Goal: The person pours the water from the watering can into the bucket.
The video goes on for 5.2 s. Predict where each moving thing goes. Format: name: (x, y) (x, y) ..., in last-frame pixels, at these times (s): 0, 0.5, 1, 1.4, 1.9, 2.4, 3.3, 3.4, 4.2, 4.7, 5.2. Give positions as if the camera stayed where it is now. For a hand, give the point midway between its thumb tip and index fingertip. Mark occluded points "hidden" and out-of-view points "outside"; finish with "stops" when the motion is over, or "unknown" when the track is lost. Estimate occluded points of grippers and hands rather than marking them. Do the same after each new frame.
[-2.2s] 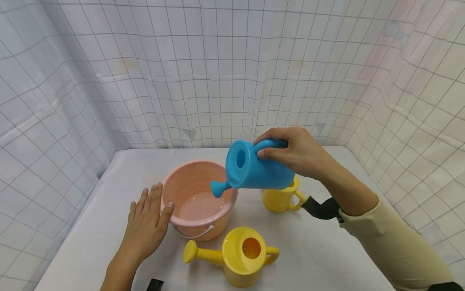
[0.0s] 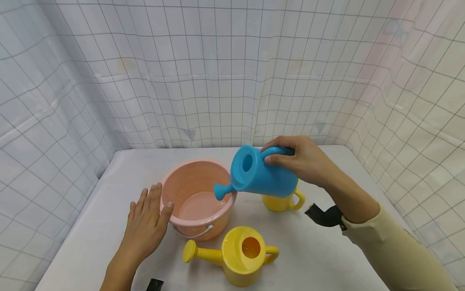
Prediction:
blue watering can: (264, 172) (267, 176) (268, 178) (270, 179) (271, 178) (277, 181) (287, 192) (288, 193) (292, 204) (290, 210) (289, 213)
right hand: (256, 156) (264, 161) (268, 164) (271, 165) (276, 163) (287, 166) (300, 179) (301, 181) (307, 196) (305, 204) (303, 209)

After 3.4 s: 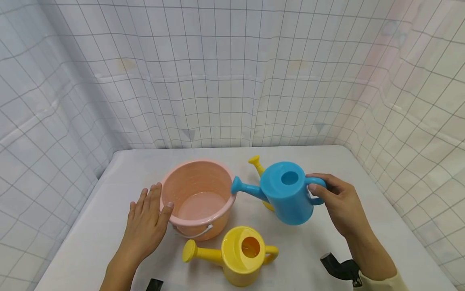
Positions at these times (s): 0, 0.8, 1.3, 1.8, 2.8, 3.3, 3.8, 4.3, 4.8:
blue watering can: (287, 192) (292, 204) (290, 210) (289, 213) (282, 217) (280, 219) stops
right hand: (301, 181) (307, 196) (305, 204) (302, 209) (294, 211) (291, 215) (290, 216) (290, 220) (290, 223)

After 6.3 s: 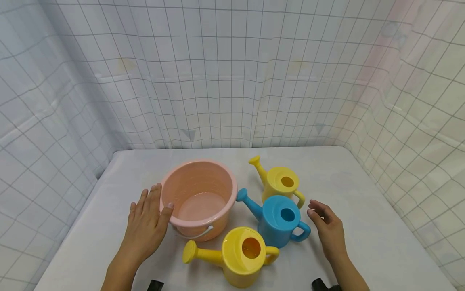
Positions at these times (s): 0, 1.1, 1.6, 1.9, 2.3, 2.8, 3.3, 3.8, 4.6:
pale yellow watering can: (280, 188) (281, 188) (281, 188) (281, 188) (283, 189) (287, 190) (292, 192) (295, 192) (306, 178)
right hand: (302, 204) (290, 195) (288, 194) (288, 194) (293, 194) (298, 194) (303, 193) (307, 190) (320, 174)

